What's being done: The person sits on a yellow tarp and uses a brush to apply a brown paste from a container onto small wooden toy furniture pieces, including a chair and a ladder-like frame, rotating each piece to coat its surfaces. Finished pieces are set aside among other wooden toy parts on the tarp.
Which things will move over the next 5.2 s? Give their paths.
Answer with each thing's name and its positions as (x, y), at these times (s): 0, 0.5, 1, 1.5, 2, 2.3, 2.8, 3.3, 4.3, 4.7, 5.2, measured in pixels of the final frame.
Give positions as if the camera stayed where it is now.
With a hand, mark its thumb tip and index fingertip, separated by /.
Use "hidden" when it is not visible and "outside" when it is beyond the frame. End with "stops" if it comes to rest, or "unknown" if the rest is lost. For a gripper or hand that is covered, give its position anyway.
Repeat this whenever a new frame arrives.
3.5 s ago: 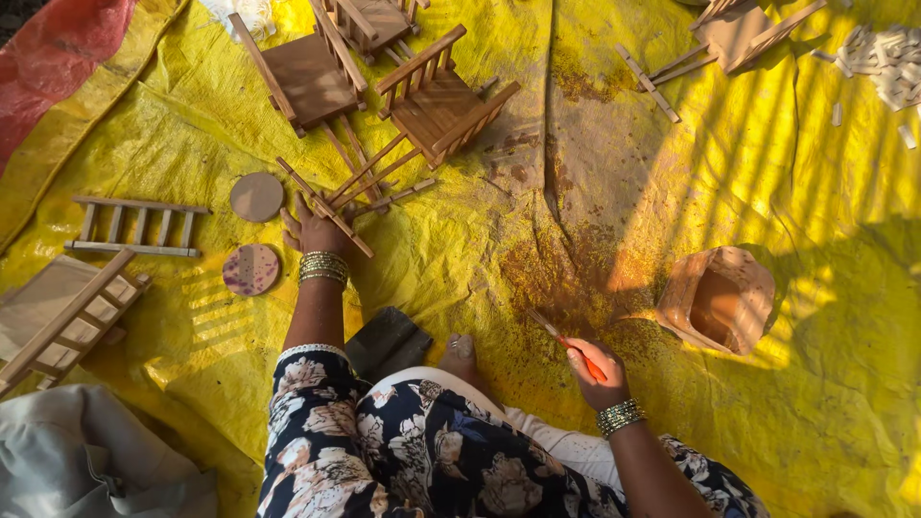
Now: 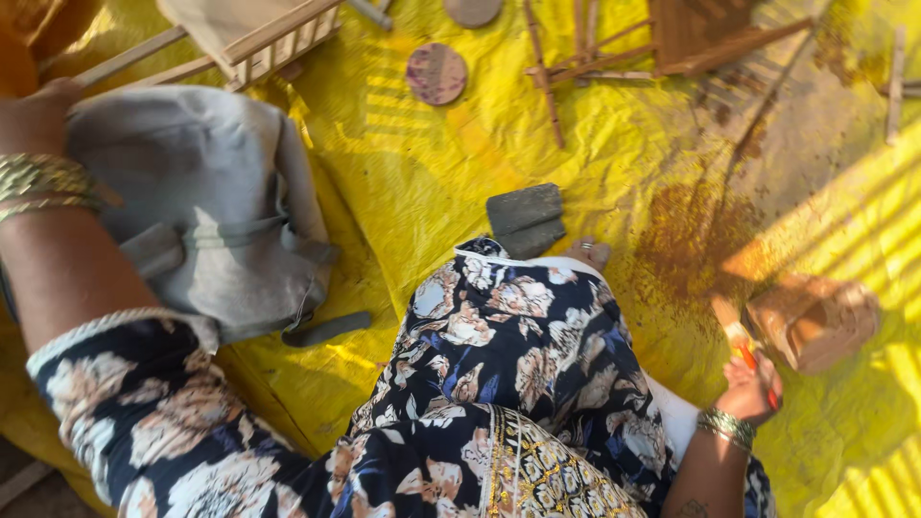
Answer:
orange-handled paintbrush: (745, 350) (769, 360) (890, 408) (854, 385) (866, 402) (874, 409) (862, 401) stops
pale wooden toy cart with long shafts and crossbar: (230, 36) (335, 56) (786, 205) (775, 245) (766, 247) (757, 240) (757, 239) (743, 233) (745, 265) stops
left hand: (88, 67)/(17, 41) (269, 82)/(240, 55) (822, 247)/(825, 232) (780, 286)/(777, 273) (777, 310)/(793, 264) (768, 298)/(776, 236) (767, 297)/(732, 200) (743, 289)/(747, 242) (767, 246)/(753, 238) (750, 245)/(743, 235) (752, 247)/(746, 237)
right hand: (775, 351)/(757, 345) (800, 368)/(782, 354) (903, 403)/(911, 400) (866, 375)/(864, 376) (879, 397)/(881, 396) (894, 413)/(893, 412) (887, 408)/(883, 402) (895, 413)/(886, 407) (911, 426)/(890, 417) (909, 428)/(887, 416) (909, 436)/(887, 421)

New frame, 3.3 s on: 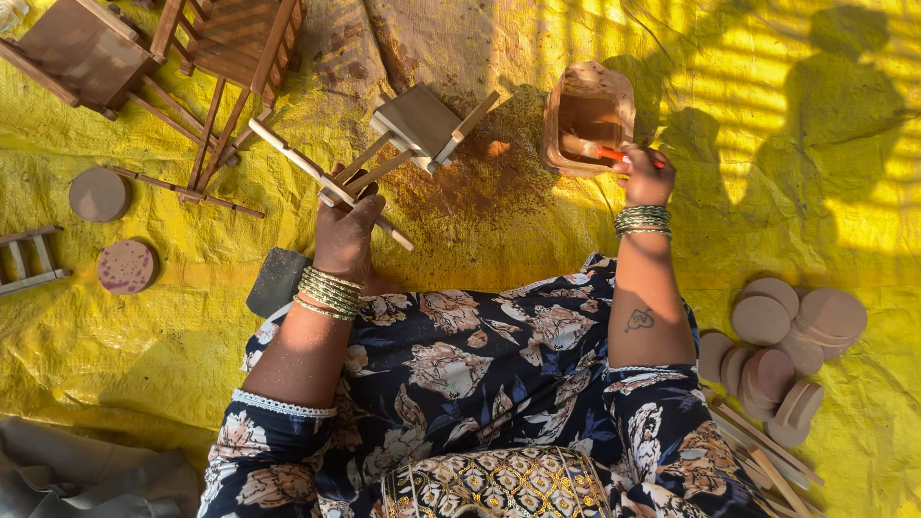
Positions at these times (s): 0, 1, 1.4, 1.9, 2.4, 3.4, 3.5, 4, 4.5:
orange-handled paintbrush: (607, 152) (624, 149) (627, 153) (624, 149) (496, 154) (490, 174) (466, 184) (458, 176) (486, 157)
pale wooden toy cart with long shafts and crossbar: (403, 138) (425, 156) (430, 157) (428, 157) (427, 154) (422, 155) (422, 155) (423, 155) (433, 155)
left hand: (372, 196)/(350, 162) (328, 162)/(324, 164) (338, 167)/(331, 164) (338, 167)/(331, 164) (335, 164)/(329, 163) (329, 167)/(319, 163) (329, 164)/(318, 159) (331, 169)/(321, 162) (343, 172)/(332, 163)
right hand: (633, 137)/(629, 138) (659, 132)/(649, 139) (664, 134)/(652, 139) (673, 138)/(652, 144) (533, 142)/(522, 149) (509, 175)/(500, 176) (495, 185)/(486, 186) (490, 186)/(481, 187) (514, 171)/(506, 167)

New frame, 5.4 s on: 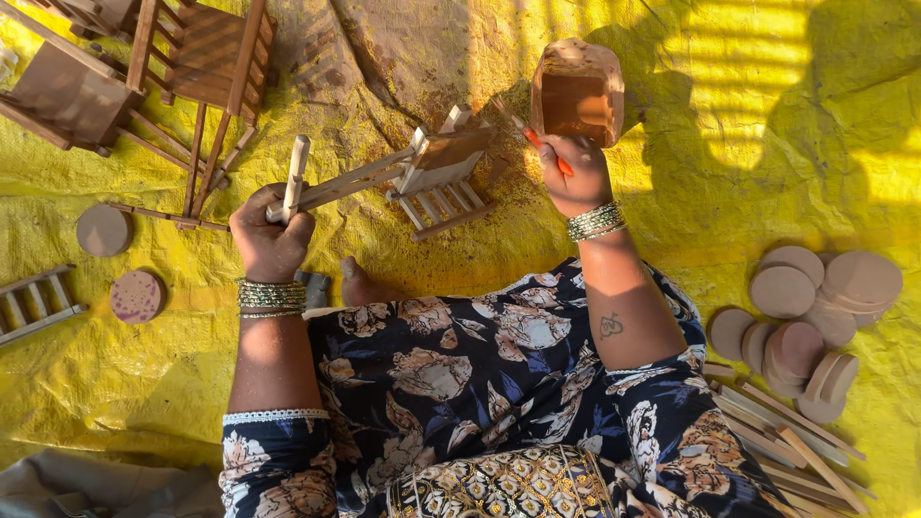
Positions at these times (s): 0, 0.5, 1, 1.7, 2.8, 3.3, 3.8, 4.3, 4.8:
orange-handled paintbrush: (534, 138) (535, 145) (540, 149) (503, 154) (480, 178) (494, 164) (498, 162) (492, 180) (495, 173)
left hand: (303, 213)/(301, 193) (304, 213)/(304, 194) (308, 211)/(307, 192) (311, 200)/(300, 181) (302, 187)/(289, 176) (304, 187)/(292, 177) (302, 187)/(291, 177) (307, 188)/(296, 178) (308, 188)/(298, 180)
right hand: (537, 148)/(535, 142) (541, 146)/(536, 143) (540, 145)/(536, 144) (513, 157)/(508, 158) (490, 179)/(484, 183) (502, 168)/(496, 173) (507, 162)/(500, 164) (505, 177)/(497, 182) (503, 166)/(498, 172)

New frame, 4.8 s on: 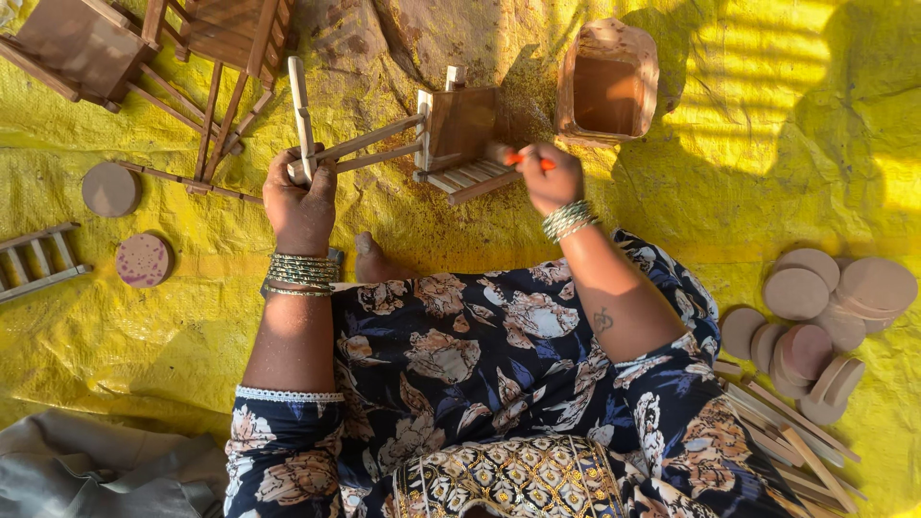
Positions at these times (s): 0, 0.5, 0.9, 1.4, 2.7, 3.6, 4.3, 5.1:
orange-handled paintbrush: (515, 158) (517, 156) (523, 156) (528, 152) (494, 139) (504, 133) (591, 106) (631, 113)
left hand: (328, 161)/(317, 152) (327, 161)/(318, 151) (326, 162)/(316, 154) (328, 161)/(317, 151) (326, 184)/(326, 157) (353, 185)/(341, 163) (378, 191)/(355, 170) (295, 154)/(257, 130)
right hand: (525, 151)/(519, 158) (525, 149)/(519, 154) (531, 149)/(523, 155) (539, 139)/(533, 146) (523, 162)/(517, 149) (529, 157)/(526, 143) (600, 114)/(598, 106) (667, 108)/(655, 111)

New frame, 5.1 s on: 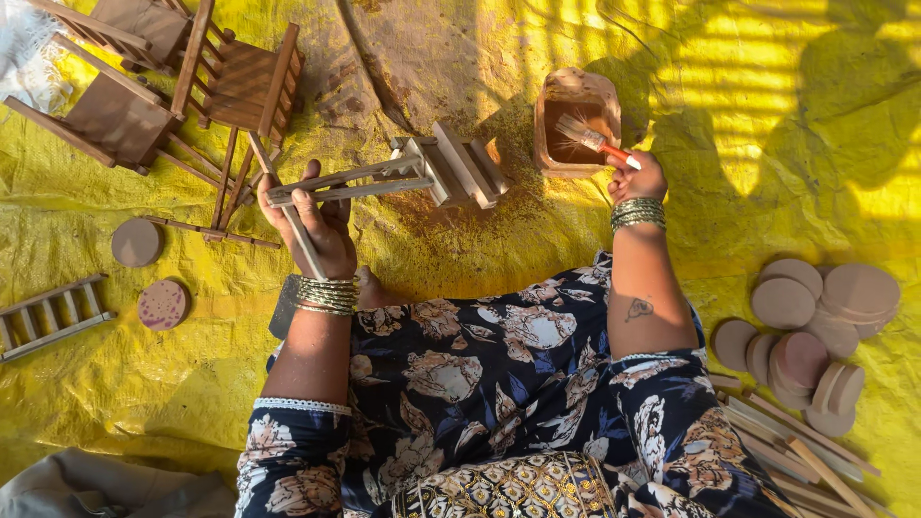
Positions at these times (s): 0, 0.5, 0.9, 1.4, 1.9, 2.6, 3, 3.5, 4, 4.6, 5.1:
orange-handled paintbrush: (602, 145) (473, 191) (470, 185) (462, 206) (470, 187) (472, 178) (447, 245) (485, 185) (592, 153) (597, 148) (575, 142)
pale wooden toy cart with long shafts and crossbar: (422, 173) (410, 177) (403, 180) (383, 186) (383, 161) (394, 179) (384, 181) (374, 182) (387, 186) (396, 180) (389, 177)
left hand: (298, 192)/(267, 175) (356, 204)/(328, 179) (345, 204)/(317, 178) (274, 174)/(284, 150) (349, 143)/(362, 136) (316, 164)/(334, 159) (288, 170)/(301, 164) (251, 171)/(266, 162) (290, 172)/(347, 154) (394, 171)/(394, 164) (363, 156)/(384, 157)
right hand: (633, 138)/(623, 142) (477, 192)/(474, 191) (474, 208)/(475, 199) (467, 226)/(462, 210) (471, 214)/(462, 202) (475, 198)/(475, 190) (452, 259)/(455, 255) (497, 194)/(494, 190) (594, 141)/(595, 144) (604, 143)/(602, 146) (581, 151)/(580, 148)

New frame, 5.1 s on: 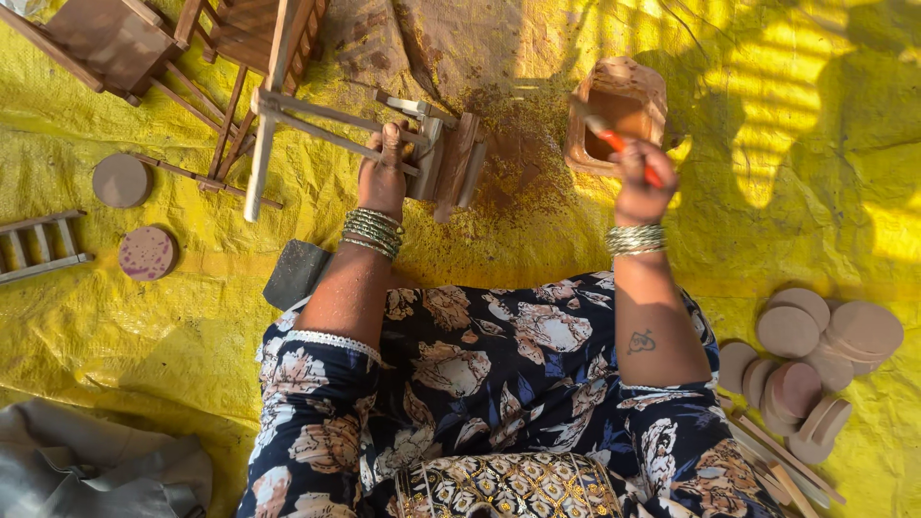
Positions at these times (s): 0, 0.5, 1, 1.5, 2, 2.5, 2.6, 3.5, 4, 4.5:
orange-handled paintbrush: (616, 141) (473, 194) (488, 160) (470, 173) (468, 179) (467, 198) (455, 203) (456, 200) (471, 165) (484, 162)
pale wooden toy cart with long shafts and crossbar: (414, 151) (400, 143) (417, 144) (420, 143) (415, 139) (412, 138) (388, 137) (387, 127) (424, 142) (407, 142)
left hand: (391, 125)/(411, 128) (347, 120)/(377, 115) (371, 121)/(397, 120) (340, 125)/(382, 121) (339, 126)/(376, 119) (342, 121)/(378, 117) (323, 122)/(360, 116) (308, 133)/(344, 114) (358, 127)/(395, 118) (366, 105)/(386, 118)
right hand: (621, 152)/(620, 149) (487, 192)/(480, 189) (502, 167)/(495, 165) (478, 185)/(474, 173) (477, 195)/(471, 181) (469, 205)/(465, 196) (466, 209)/(462, 203) (458, 212)/(455, 199) (483, 182)/(481, 165) (492, 180)/(489, 167)

